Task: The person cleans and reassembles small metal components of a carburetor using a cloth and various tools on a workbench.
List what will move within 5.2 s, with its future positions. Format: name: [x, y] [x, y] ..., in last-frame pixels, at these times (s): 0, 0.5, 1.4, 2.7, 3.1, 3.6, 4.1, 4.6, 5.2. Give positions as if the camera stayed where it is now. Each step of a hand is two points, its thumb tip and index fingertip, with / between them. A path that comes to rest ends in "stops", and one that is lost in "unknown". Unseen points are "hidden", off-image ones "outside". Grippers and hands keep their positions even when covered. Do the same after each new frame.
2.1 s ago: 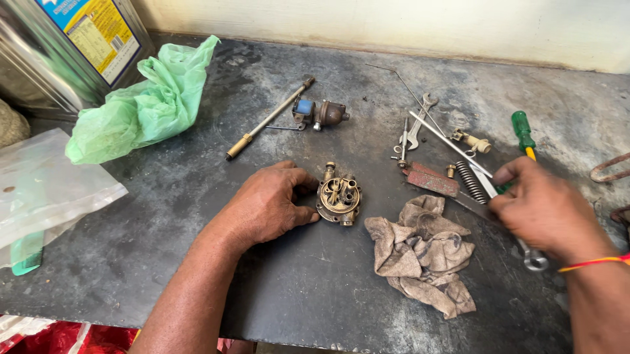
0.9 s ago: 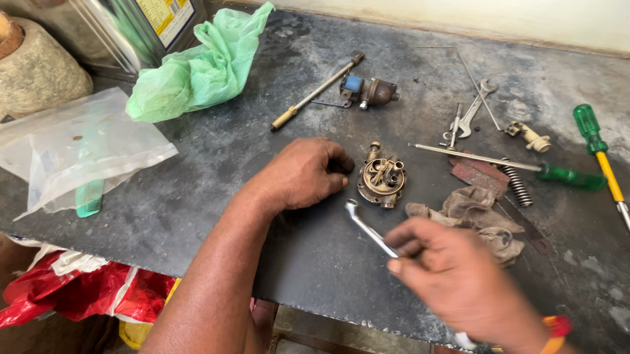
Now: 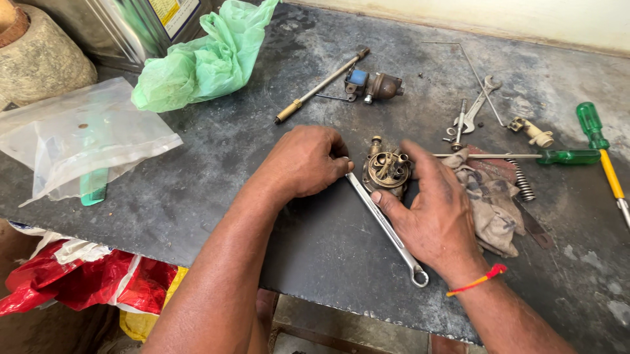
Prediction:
silver ring spanner: [385, 224] [387, 217] [381, 210] [387, 212] stops
left hand: [350, 166]/[341, 157] [357, 157]/[351, 147] [359, 149]/[356, 139] [391, 161]/[396, 149] [391, 142]/[403, 130] [384, 149]/[410, 140] [375, 144]/[395, 137] [375, 147]/[400, 130] [362, 126]/[376, 93]
right hand: [376, 197]/[409, 143] [381, 188]/[406, 154] [386, 196]/[400, 147] [423, 186]/[427, 156] [421, 181]/[427, 160] [418, 183]/[425, 161] [417, 184]/[423, 161] [416, 184]/[421, 162] [433, 174]/[439, 152]

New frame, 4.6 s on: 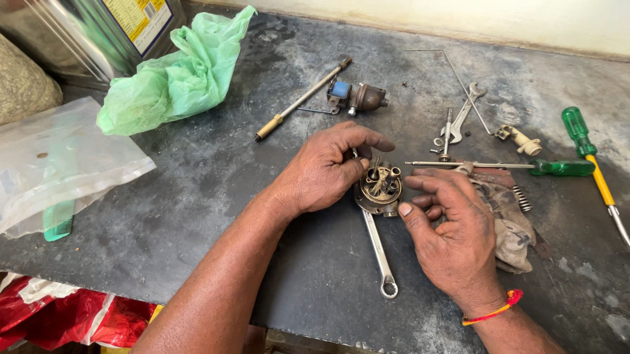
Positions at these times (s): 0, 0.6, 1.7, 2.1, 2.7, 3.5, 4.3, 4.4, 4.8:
dirty grey-brown cloth: [506, 224] [506, 224] [506, 224] [506, 224] [465, 242] [458, 228] [434, 265] [426, 262] [456, 274]
cream plastic valve with long wire rod: [520, 140] [520, 140] [490, 140] [408, 186] [376, 160] [391, 168] [421, 215] [418, 210] [434, 212]
left hand: [360, 167]/[384, 148] [345, 145]/[358, 110] [376, 162]/[383, 139] [374, 155]/[392, 165] [334, 129]/[341, 151] [365, 151]/[364, 168] [407, 187]/[409, 201] [409, 185]/[405, 201] [435, 226]/[419, 217]
right hand: [404, 206]/[408, 182] [421, 196]/[426, 173] [500, 166]/[520, 145] [436, 205]/[440, 179] [448, 220]/[464, 197] [492, 197]/[508, 186] [437, 220]/[451, 204] [439, 215]/[448, 205] [441, 199]/[435, 196]

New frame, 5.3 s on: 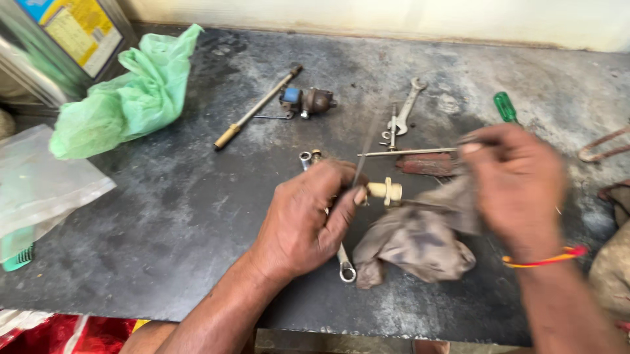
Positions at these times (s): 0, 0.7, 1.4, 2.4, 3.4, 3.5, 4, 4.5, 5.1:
silver ring spanner: [333, 228] [333, 228] [333, 228] [311, 226] [309, 168] [310, 170] [321, 166] stops
round brass carburetor body: [313, 189] [313, 189] [320, 186] [329, 177] [313, 136] [312, 138] [319, 134] stops
dirty grey-brown cloth: [418, 241] [422, 230] [422, 230] [422, 230] [417, 180] [425, 185] [437, 195] [444, 212] [577, 181]
cream plastic valve with long wire rod: [382, 191] [294, 120] [285, 118] [272, 115] [276, 118] [279, 119] [343, 153] [346, 167] [364, 208]
left hand: [362, 191]/[355, 183] [267, 118]/[266, 126] [255, 115]/[261, 124] [241, 111]/[248, 122] [247, 112]/[255, 120] [250, 111]/[256, 123] [316, 149]/[317, 153] [312, 147]/[322, 157] [355, 180]/[357, 186]
right hand: [468, 144]/[468, 139] [322, 230]/[359, 183] [323, 219]/[351, 198] [337, 238]/[357, 221] [322, 176]/[343, 143] [326, 179]/[352, 140] [350, 215]/[359, 181] [431, 155]/[433, 151] [461, 197]/[477, 186]

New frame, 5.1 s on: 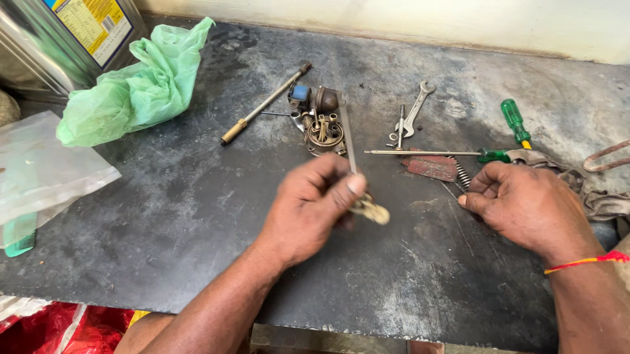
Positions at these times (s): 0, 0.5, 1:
cream plastic valve with long wire rod: [369, 208] [392, 216] [383, 195]
left hand: [361, 180]/[362, 187] [385, 219]/[390, 194] [373, 202]/[381, 171]
right hand: [463, 203]/[479, 193] [469, 205]/[483, 184] [470, 209]/[472, 176]

